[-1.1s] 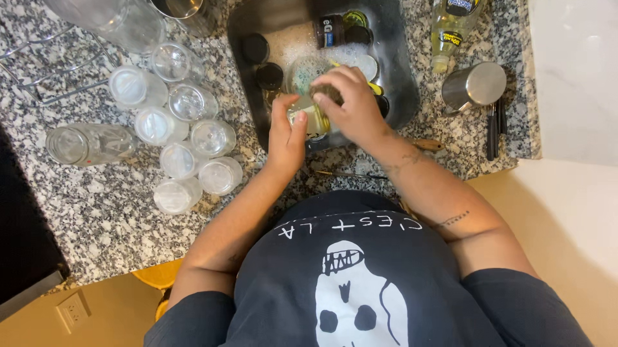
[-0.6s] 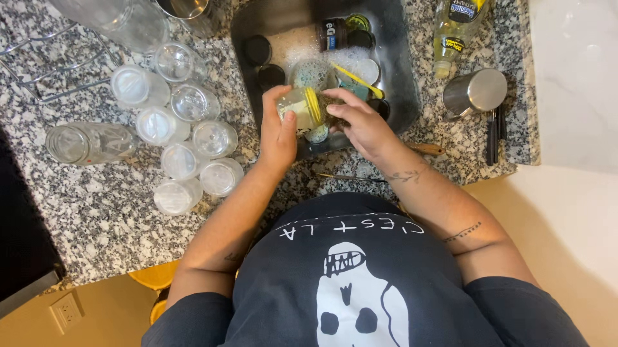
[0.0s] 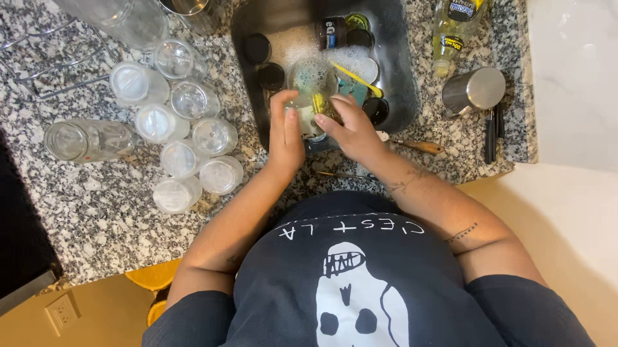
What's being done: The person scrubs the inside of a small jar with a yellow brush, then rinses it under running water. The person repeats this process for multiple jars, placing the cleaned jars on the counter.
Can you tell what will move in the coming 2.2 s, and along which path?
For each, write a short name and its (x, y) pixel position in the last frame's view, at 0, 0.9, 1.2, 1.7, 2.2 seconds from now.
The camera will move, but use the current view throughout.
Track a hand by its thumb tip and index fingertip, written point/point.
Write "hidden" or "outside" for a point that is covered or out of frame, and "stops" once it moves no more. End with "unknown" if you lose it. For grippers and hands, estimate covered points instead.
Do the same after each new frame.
small glass jar with yellow rim: (309, 114) (314, 101) (312, 100) (314, 107) (322, 110)
dark scouring pad: (330, 111) (338, 101) (334, 101) hidden hidden
left hand: (288, 111)/(297, 93) (294, 89)/(305, 78) (299, 104)/(301, 83) (291, 101)/(305, 95) (296, 93)/(322, 97)
right hand: (316, 114)/(321, 116) (328, 106)/(318, 109) (331, 85)/(320, 89) (331, 108)/(326, 116) (349, 122)/(344, 115)

